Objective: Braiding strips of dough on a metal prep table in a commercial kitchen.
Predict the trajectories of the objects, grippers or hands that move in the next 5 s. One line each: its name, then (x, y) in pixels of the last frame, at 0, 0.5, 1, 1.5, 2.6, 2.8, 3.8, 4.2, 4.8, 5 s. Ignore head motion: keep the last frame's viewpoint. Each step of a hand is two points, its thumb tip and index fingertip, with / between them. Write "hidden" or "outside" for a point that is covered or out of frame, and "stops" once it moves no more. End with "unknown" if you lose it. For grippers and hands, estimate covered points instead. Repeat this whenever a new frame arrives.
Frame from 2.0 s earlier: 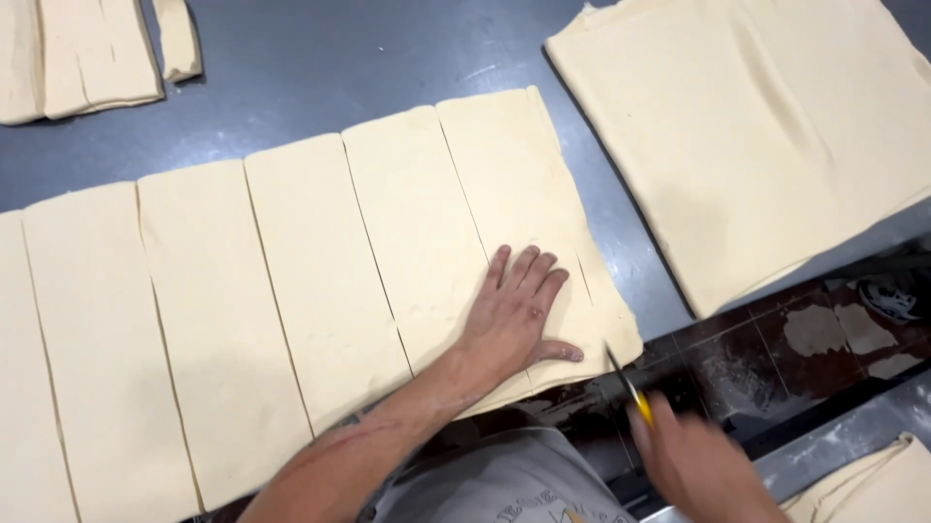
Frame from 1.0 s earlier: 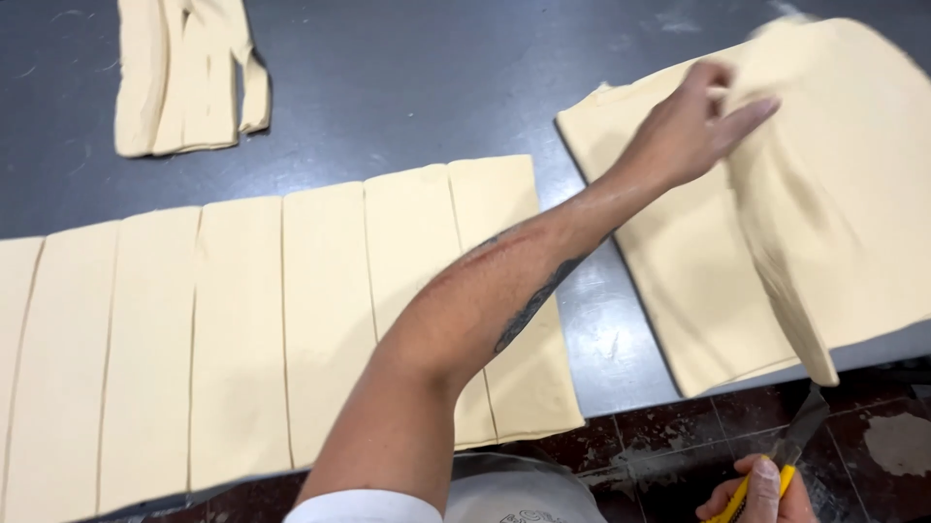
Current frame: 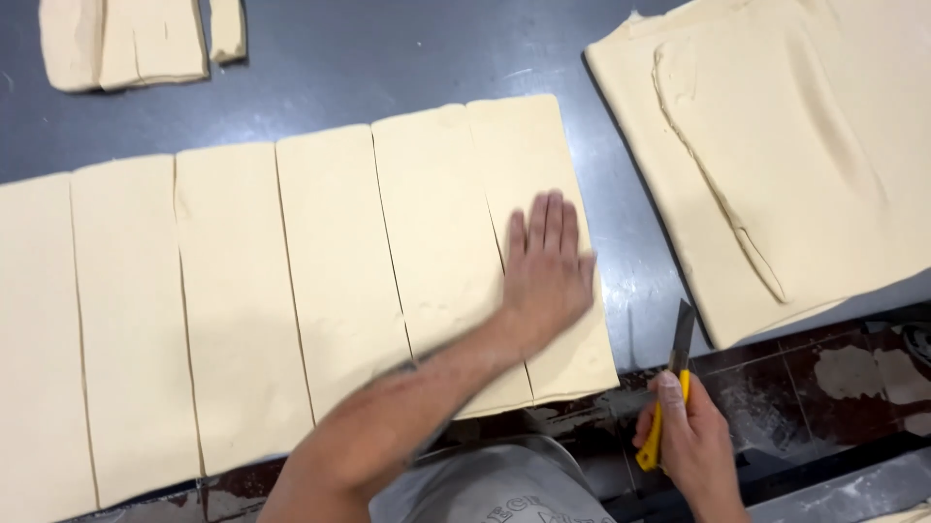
yellow utility knife: (673, 385) (628, 367) (567, 173) (621, 481) (586, 477) (478, 261) (399, 198) outside (330, 243) outside
left hand: (597, 264)/(570, 211) (566, 123)/(543, 80) (556, 401)/(526, 301) (549, 397)/(513, 301) (490, 392)/(458, 304) (435, 424)/(406, 328) (408, 411)/(383, 319) (409, 403)/(382, 319) (309, 437)/(282, 339) (307, 432)/(273, 343)
right hand: (674, 388)/(655, 401) (588, 380)/(618, 379) (554, 168)/(575, 196) (614, 506)/(642, 508) (571, 492)/(600, 493) (463, 261)/(492, 280) (402, 227)/(413, 248) outside (344, 298)/(359, 306) outside

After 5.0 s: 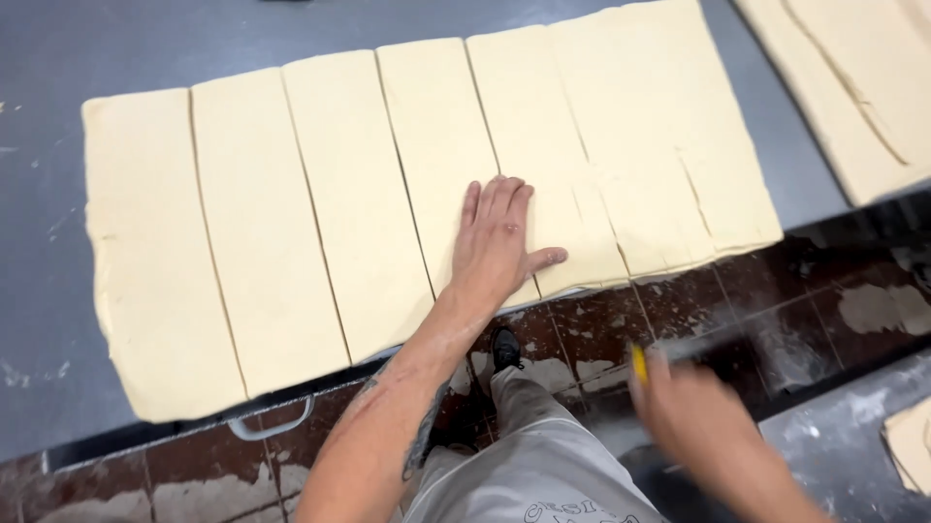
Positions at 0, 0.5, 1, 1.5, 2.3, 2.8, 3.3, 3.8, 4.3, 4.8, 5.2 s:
yellow utility knife: (640, 365) (528, 80) (638, 420) (455, 103) (419, 100) (544, 451) (352, 135) (423, 379) (341, 238) (304, 272) (263, 239)
left hand: (565, 261)/(523, 188) (541, 254)/(511, 177) (538, 258)/(507, 180) (461, 300)/(425, 216) (431, 302)/(404, 225) (416, 305)/(390, 228) (350, 331)/(317, 240) (326, 313)/(300, 232) (318, 315)/(294, 237) (222, 372)/(189, 278) (220, 367)/(184, 278)
right hand: (637, 381)/(657, 366) (518, 79)/(531, 123) (612, 433)/(616, 451) (467, 147)/(476, 157) (426, 154)/(439, 157) (524, 458)/(551, 461) (374, 183)/(385, 183) (402, 391)/(438, 395) (328, 249)/(357, 294) (287, 280)/(327, 284) (264, 274)/(283, 274)

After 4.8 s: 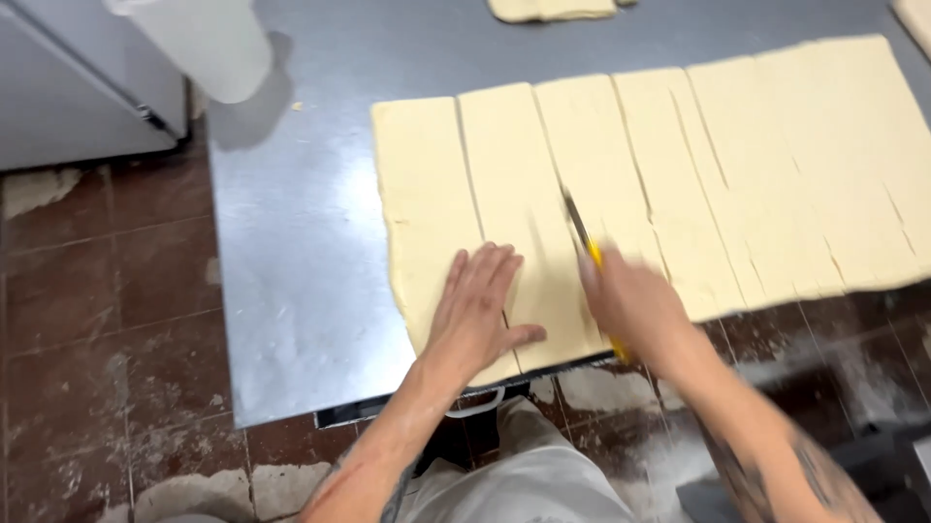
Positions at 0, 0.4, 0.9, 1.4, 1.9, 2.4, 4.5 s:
yellow utility knife: (595, 259) (550, 227) (576, 283) (565, 345) (476, 199) (535, 518) hidden
left hand: (542, 340)/(514, 257) (538, 336)/(506, 257) (506, 307)/(484, 233) (505, 296)/(478, 231) (428, 341)/(402, 268) (419, 331)/(388, 267) (645, 143)/(612, 104)
right hand: (587, 264)/(609, 271) (546, 260)/(556, 261) (556, 292)/(581, 301) (547, 358)/(573, 368) (456, 224)/(476, 230) (499, 512)/(527, 494) (804, 382)/(794, 386)

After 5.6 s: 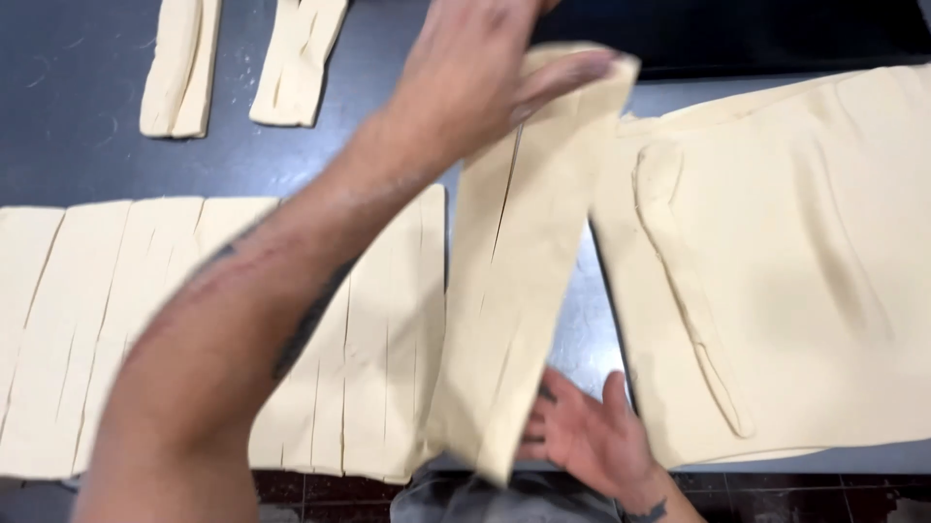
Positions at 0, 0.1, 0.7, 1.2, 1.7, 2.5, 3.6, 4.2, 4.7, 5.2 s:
three-strand dough piece: (524, 261) (503, 262) (529, 283) (510, 274) (524, 259) (441, 250) (515, 253) (520, 263) (499, 276) (504, 314)
right hand: (601, 371)/(510, 360) (569, 356)/(501, 346) (558, 403)/(545, 411) (541, 374)/(513, 377) (655, 409)/(651, 408) (469, 229)/(485, 174) (628, 341)/(587, 325) (743, 287)/(778, 257) (678, 379)/(699, 339) (563, 482)/(571, 406)

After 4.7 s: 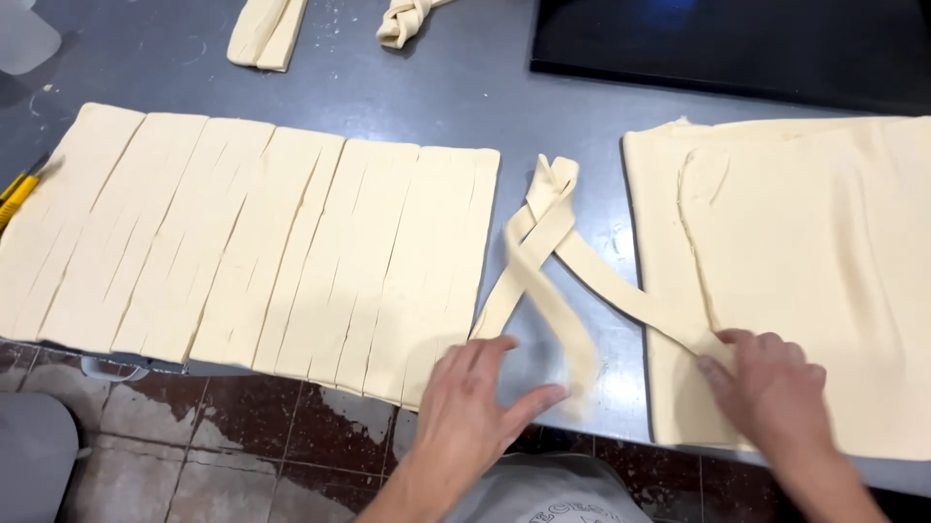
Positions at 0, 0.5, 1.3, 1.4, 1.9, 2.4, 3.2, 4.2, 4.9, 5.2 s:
three-strand dough piece: (543, 244) (546, 273) (541, 280) (546, 275) (541, 277) (542, 272) (547, 264) (527, 267) (608, 238) (608, 238)
three-strand dough piece: (436, 276) (436, 276) (436, 276) (436, 276) (436, 276) (436, 276) (436, 276) (436, 276) (429, 274) (487, 210)
left hand: (541, 389)/(490, 343) (435, 321)/(408, 305) (500, 369)/(500, 335) (543, 417)/(538, 368) (518, 410)/(524, 380) (531, 420)/(516, 392) (466, 321)/(473, 314) (550, 179)/(550, 154) (491, 176)/(458, 160) (563, 67)/(521, 35)
right hand: (695, 362)/(719, 331) (577, 429)/(597, 360) (565, 416)/(595, 359) (608, 403)/(634, 370) (547, 411)/(565, 377) (544, 407)/(547, 385) (471, 376)/(480, 340) (509, 316)/(569, 291) (543, 348)/(552, 320) (430, 339)/(439, 307)

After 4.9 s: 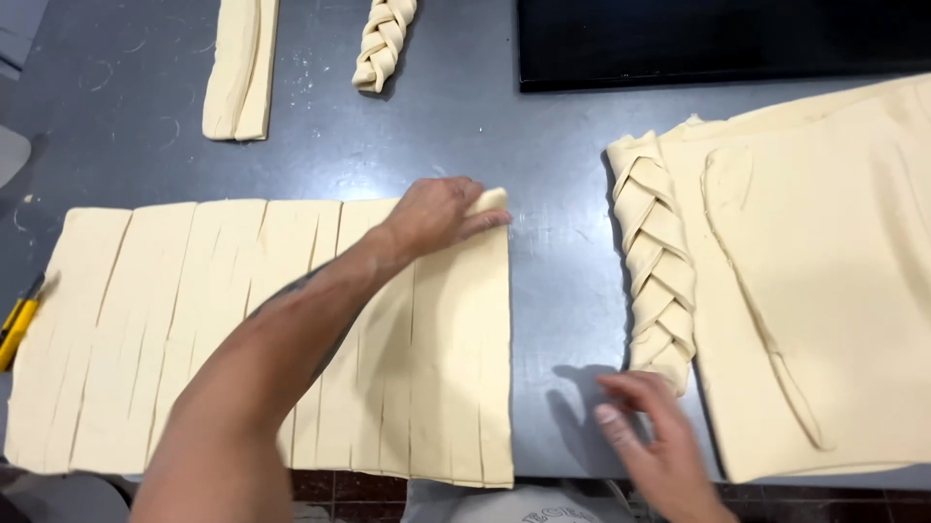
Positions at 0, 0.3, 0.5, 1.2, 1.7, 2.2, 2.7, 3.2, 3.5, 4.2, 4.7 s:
three-strand dough piece: (461, 337) (515, 269) (498, 249) (529, 277) (459, 259) (457, 261) (466, 243) (534, 273) (526, 274) (506, 293) (513, 310)
left hand: (511, 230)/(471, 214) (594, 144)/(534, 104) (496, 158)/(456, 138) (482, 416)/(497, 369) (389, 294)/(409, 298) (294, 270)/(260, 243) (414, 271)/(415, 244) (454, 251)/(440, 224) (359, 331)/(308, 306) (421, 434)/(385, 398) (480, 443)/(444, 399)
right hand: (603, 415)/(605, 379) (480, 420)/(479, 374) (490, 355)/(466, 345) (574, 416)/(553, 422) (464, 327)/(479, 239) (540, 423)/(581, 379) (532, 327)/(492, 302) (696, 284)/(714, 238) (729, 254)/(745, 248) (646, 362)/(680, 331) (609, 382)/(641, 369)

